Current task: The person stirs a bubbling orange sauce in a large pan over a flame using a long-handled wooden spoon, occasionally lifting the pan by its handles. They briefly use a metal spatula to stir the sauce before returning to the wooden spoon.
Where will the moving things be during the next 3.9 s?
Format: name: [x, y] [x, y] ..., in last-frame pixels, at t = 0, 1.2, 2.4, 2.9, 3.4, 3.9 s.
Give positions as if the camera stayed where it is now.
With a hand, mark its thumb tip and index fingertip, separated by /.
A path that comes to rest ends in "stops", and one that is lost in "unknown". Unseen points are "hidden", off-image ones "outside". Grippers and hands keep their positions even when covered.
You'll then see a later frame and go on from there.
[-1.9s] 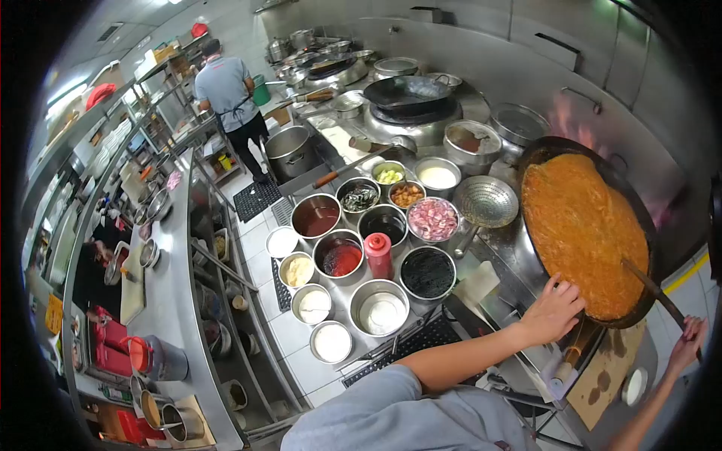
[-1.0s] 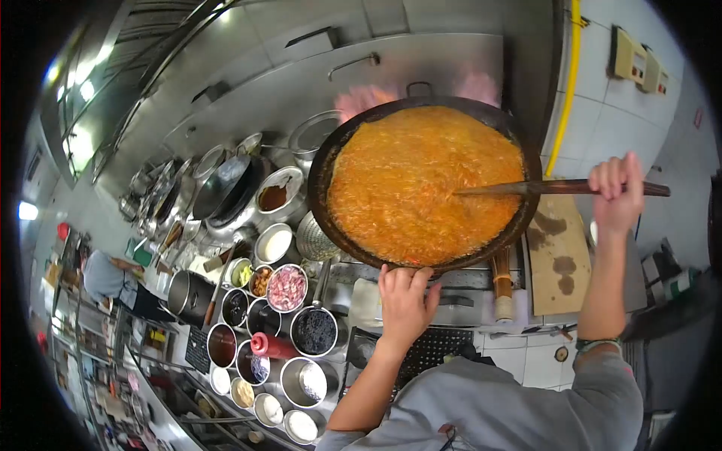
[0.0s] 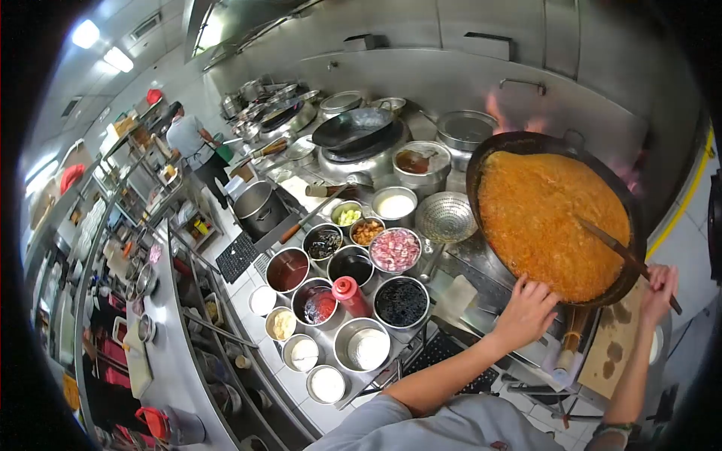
long metal spatula with wooden handle: [609, 241] [625, 258] [625, 259] [643, 292] [614, 268] [590, 234]
right hand: [673, 267]/[663, 283] [707, 274]/[700, 294] [686, 290]/[676, 306] unknown

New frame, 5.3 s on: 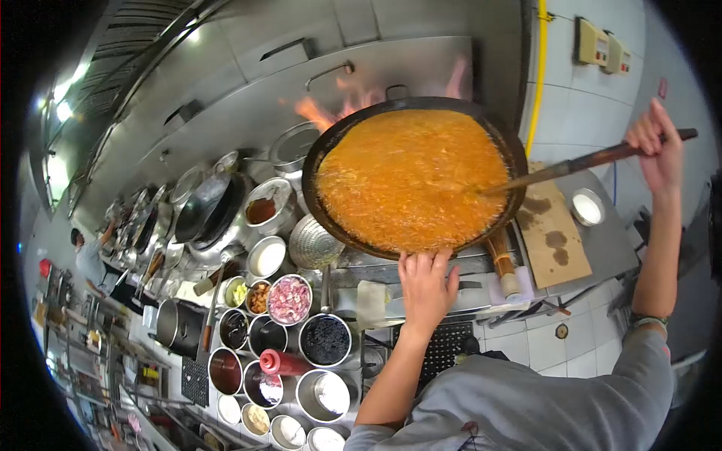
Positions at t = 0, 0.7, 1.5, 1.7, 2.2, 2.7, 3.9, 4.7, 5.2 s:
long metal spatula with wooden handle: [553, 171] [500, 158] [450, 161] [464, 171] [530, 174] [538, 168] [465, 152] [560, 178] [521, 158]
right hand: [655, 104]/[660, 133] [587, 137]/[582, 158] [499, 174]/[494, 193] [539, 171]/[533, 196] [631, 144]/[629, 172] [643, 118]/[644, 141] [522, 153]/[518, 177] [663, 154]/[658, 183] [609, 128]/[608, 149]

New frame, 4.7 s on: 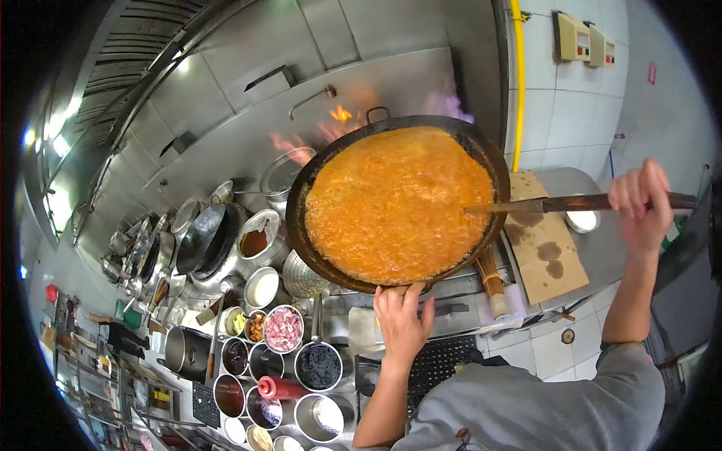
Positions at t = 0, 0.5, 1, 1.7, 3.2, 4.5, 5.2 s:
long metal spatula with wooden handle: [530, 205] [494, 182] [420, 170] [463, 189] [443, 177] [530, 245] [491, 212]
right hand: [652, 164]/[647, 198] [591, 136]/[590, 160] [497, 169]/[490, 184] [538, 180]/[536, 204] [521, 163]/[516, 185] [640, 226]/[628, 259] [602, 167]/[596, 195]

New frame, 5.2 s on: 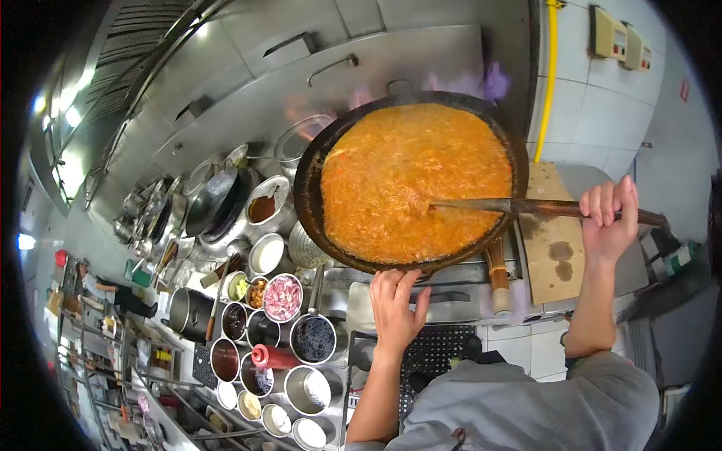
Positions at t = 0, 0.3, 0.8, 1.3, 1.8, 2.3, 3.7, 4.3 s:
long metal spatula with wooden handle: [503, 205] [459, 176] [431, 145] [466, 195] [526, 228] [537, 208] [466, 167] [539, 197]
right hand: [630, 178]/[619, 208] [555, 171]/[547, 194] [474, 150]/[473, 172] [546, 198]/[538, 226] [666, 226]/[650, 261] [678, 178]/[670, 208] [540, 149]/[536, 174] [664, 170]/[659, 201]

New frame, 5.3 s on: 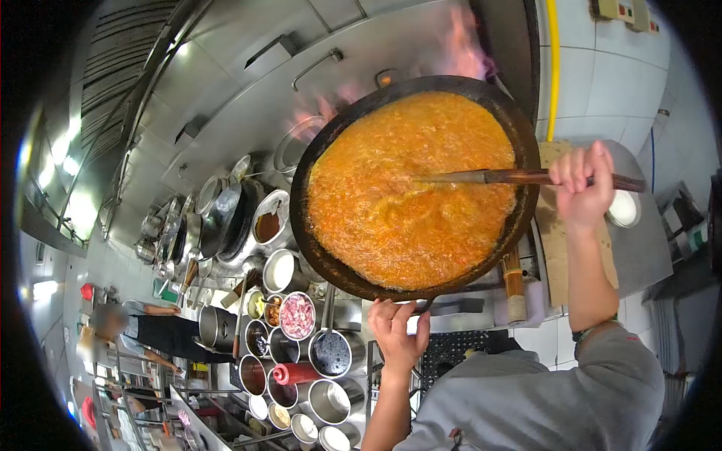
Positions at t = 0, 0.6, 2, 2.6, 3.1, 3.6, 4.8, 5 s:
long metal spatula with wooden handle: [476, 177] [411, 176] [508, 118] [443, 145] [426, 68] [479, 84] [479, 185] [480, 195]
right hand: [599, 143]/[590, 173] [466, 156]/[464, 185] outside [538, 61]/[537, 97] outside outside [591, 130]/[589, 142] [610, 149]/[608, 162]

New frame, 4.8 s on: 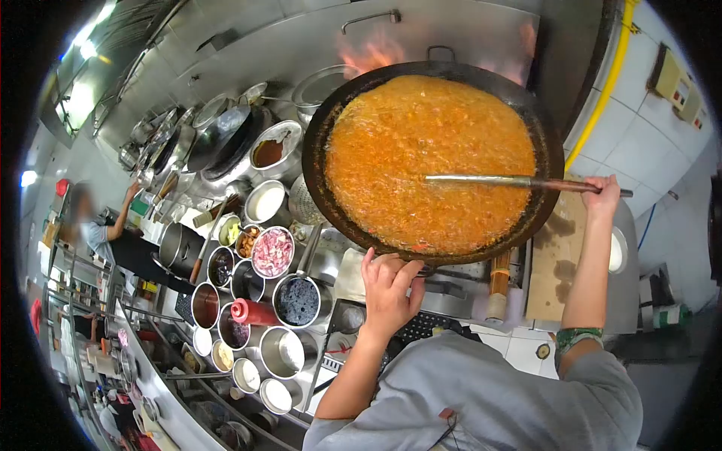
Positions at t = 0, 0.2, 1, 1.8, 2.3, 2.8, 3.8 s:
long metal spatula with wooden handle: [496, 180] [495, 190] [496, 196] [491, 202] [490, 201] [488, 204] [525, 175]
right hand: [612, 174]/[608, 183] [624, 197]/[619, 206] [628, 211]/[624, 221] [629, 207]/[625, 219] [628, 206]/[625, 218] [629, 204]/[625, 218] [667, 199]/[639, 207]

